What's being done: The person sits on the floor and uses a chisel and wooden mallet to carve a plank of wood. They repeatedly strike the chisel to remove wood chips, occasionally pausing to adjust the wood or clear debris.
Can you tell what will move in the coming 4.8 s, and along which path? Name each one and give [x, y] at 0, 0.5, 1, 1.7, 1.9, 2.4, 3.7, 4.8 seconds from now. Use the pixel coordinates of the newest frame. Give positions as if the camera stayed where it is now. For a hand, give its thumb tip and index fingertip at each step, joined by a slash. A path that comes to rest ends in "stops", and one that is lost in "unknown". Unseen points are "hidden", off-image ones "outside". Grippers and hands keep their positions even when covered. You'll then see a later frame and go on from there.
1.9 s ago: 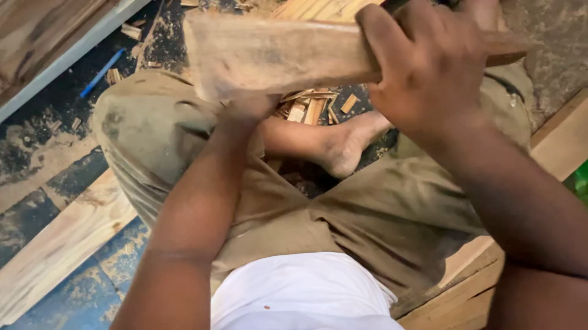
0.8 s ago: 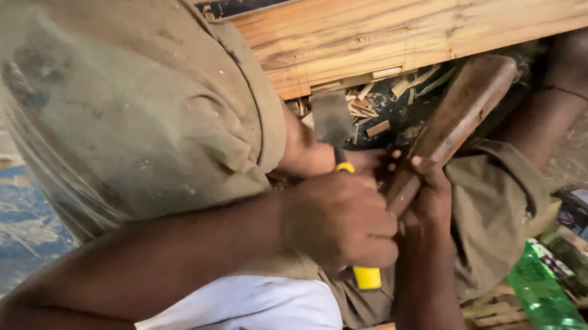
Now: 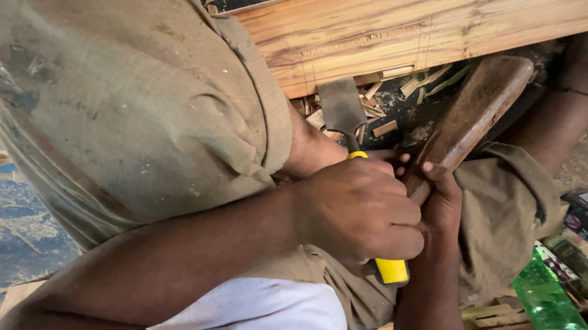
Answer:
yellow-handled chisel: [360, 170] [359, 168] [359, 170] [373, 133] hidden hidden [319, 78] [423, 161]
wooden mallet: [464, 126] [462, 131] [461, 134] [517, 156] [481, 221] [514, 210] [484, 166] [482, 140]
left hand: [388, 251]/[395, 242] [380, 254]/[392, 242] [374, 264]/[397, 244] [400, 147]/[400, 131] [358, 106]/[360, 86] [339, 85]/[345, 61] [351, 94]/[365, 80] [452, 252]/[458, 236]
right hand: [426, 165]/[410, 156] [427, 169]/[410, 157] [427, 173]/[412, 157] [469, 199]/[565, 174] [487, 237]/outside [498, 219]/outside [470, 204]/[554, 178] [444, 168]/[440, 156]

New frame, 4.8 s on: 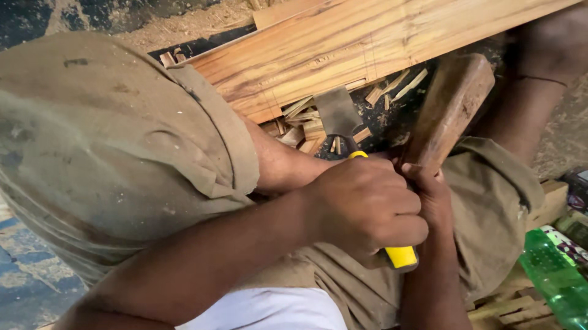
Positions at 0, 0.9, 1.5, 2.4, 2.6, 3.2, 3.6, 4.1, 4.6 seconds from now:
yellow-handled chisel: [362, 165] [360, 160] [380, 171] hidden hidden [351, 116] [358, 162] [369, 244] [392, 168]
wooden mallet: [439, 133] [436, 131] [534, 135] [536, 265] [536, 241] outside [494, 261] [439, 176] [437, 144]
left hand: [402, 250]/[400, 233] [397, 237]/[400, 223] [416, 223]/[421, 209] [373, 130]/[362, 125] [368, 133]/[357, 129] [373, 136]/[360, 131] [379, 141]/[364, 137] [428, 244]/[408, 247] [411, 245]/[419, 242]
right hand: [408, 166]/[404, 155] [406, 167]/[401, 155] [441, 177]/[474, 156] [521, 247]/outside [513, 246]/outside [525, 291]/outside [479, 250]/outside [417, 184]/[425, 165] [416, 160]/[410, 151]

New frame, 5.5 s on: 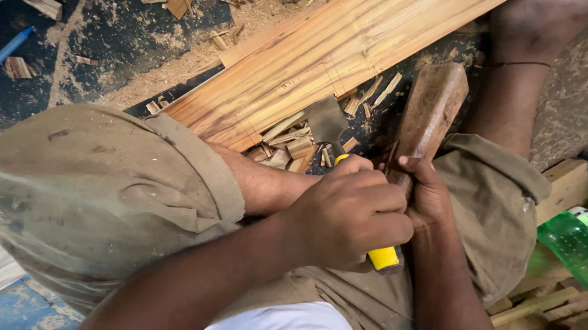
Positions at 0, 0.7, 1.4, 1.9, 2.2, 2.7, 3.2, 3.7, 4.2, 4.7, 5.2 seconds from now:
yellow-handled chisel: [349, 171] [354, 166] [363, 167] [350, 198] [339, 223] [316, 274] [329, 237] [323, 222] [324, 222] [323, 219] [320, 219]
wooden mallet: [422, 133] [422, 128] outside [479, 290] [472, 287] [424, 181] [422, 146] [413, 148] [407, 151] [408, 149] [412, 148]
left hand: [390, 241]/[388, 236] [400, 239]/[407, 224] [379, 185]/[395, 170] [353, 173]/[362, 154] [364, 195]/[374, 168] [353, 320]/[352, 306] [379, 315]/[366, 314] [373, 291]/[372, 292] [377, 295]/[370, 295] [376, 290]/[372, 289] [368, 295]/[364, 293]
right hand: [402, 160]/[391, 155] [405, 157]/[400, 153] [475, 260]/outside [479, 290]/outside [464, 284]/outside [403, 192]/[414, 167] [394, 179]/[410, 154] [391, 179]/[404, 161] [384, 183]/[397, 163] [386, 183]/[399, 161] [390, 182]/[405, 163]

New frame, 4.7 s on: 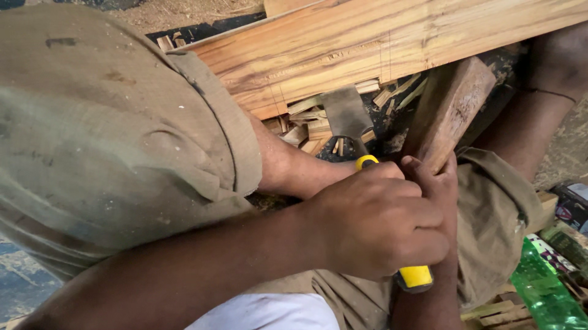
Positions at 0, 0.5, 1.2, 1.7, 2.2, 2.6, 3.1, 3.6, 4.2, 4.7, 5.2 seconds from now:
yellow-handled chisel: [371, 172] [368, 172] [375, 168] [417, 208] hidden hidden hidden hidden [397, 269] [431, 211] [429, 193]
wooden mallet: [439, 130] [437, 132] [444, 131] outside outside [565, 319] [587, 307] [557, 308] [466, 202] [453, 160] [453, 158]
left hand: [418, 250]/[417, 248] [407, 254]/[407, 251] [412, 251]/[424, 244] [436, 238]/[436, 215] [384, 189]/[386, 172] [379, 183]/[379, 168] [373, 177]/[373, 167] [384, 179]/[382, 172] [416, 286]/[428, 289] [435, 299]/[452, 293] [462, 274]/[459, 273]
right hand: [408, 159]/[422, 142] [406, 160]/[422, 146] [410, 159]/[427, 147] [474, 247]/outside [549, 300]/outside [546, 301]/outside [542, 300]/outside [532, 293]/outside [441, 216]/[460, 185] [426, 181]/[431, 166] [425, 184]/[429, 167]

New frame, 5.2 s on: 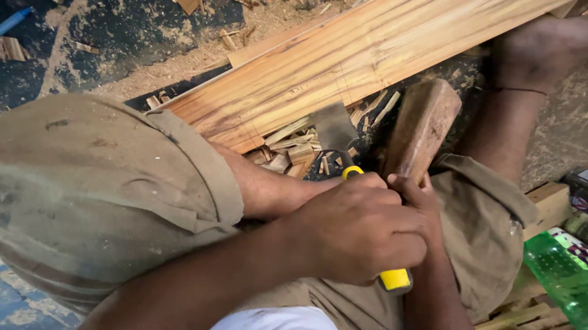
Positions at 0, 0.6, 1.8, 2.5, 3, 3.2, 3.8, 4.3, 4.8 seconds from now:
yellow-handled chisel: [356, 183] [355, 182] [374, 202] [368, 185] [363, 172] [347, 178] hidden hidden hidden
wooden mallet: [415, 147] [413, 148] [410, 169] outside outside outside outside outside outside
left hand: [398, 255]/[393, 253] [397, 255]/[396, 252] [401, 268]/[430, 246] [366, 178]/[386, 162] [381, 189]/[386, 184] [373, 186]/[380, 182] [382, 178]/[396, 170] [367, 156]/[389, 135] [375, 158]/[389, 148]
right hand: [393, 177]/[398, 160] [393, 178]/[395, 165] [406, 180]/[412, 159] outside outside outside outside outside outside

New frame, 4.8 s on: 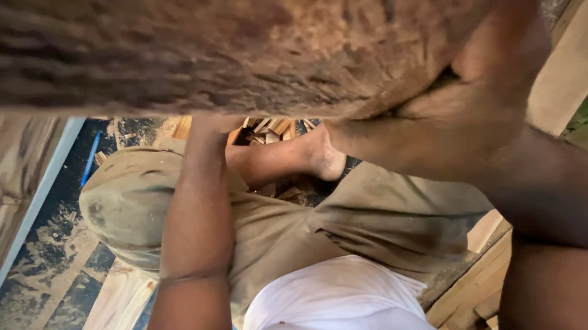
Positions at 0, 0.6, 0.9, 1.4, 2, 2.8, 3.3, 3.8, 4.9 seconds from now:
yellow-handled chisel: hidden [245, 74] [235, 86] [243, 69] [252, 51] [130, 113] [224, 83] hidden [135, 94]
wooden mallet: [266, 55] [369, 40] [388, 42] [282, 37] [325, 49] [354, 57] [343, 79] hidden [324, 54]
left hand: [262, 81]/[257, 68] [268, 81]/[266, 75] [258, 88]/[254, 82] [273, 67]/[270, 47] [266, 72]/[274, 60] [158, 106]/[139, 107] [248, 90]/[243, 83] [259, 89]/[252, 82] [188, 85]/[161, 74]
right hand: [360, 104]/[398, 25] [346, 96]/[375, 40] [352, 92]/[400, 56] [333, 58]/outside [336, 48]/outside [339, 75]/[362, 28] [315, 35]/outside [211, 78]/[216, 44] [342, 78]/[358, 45]

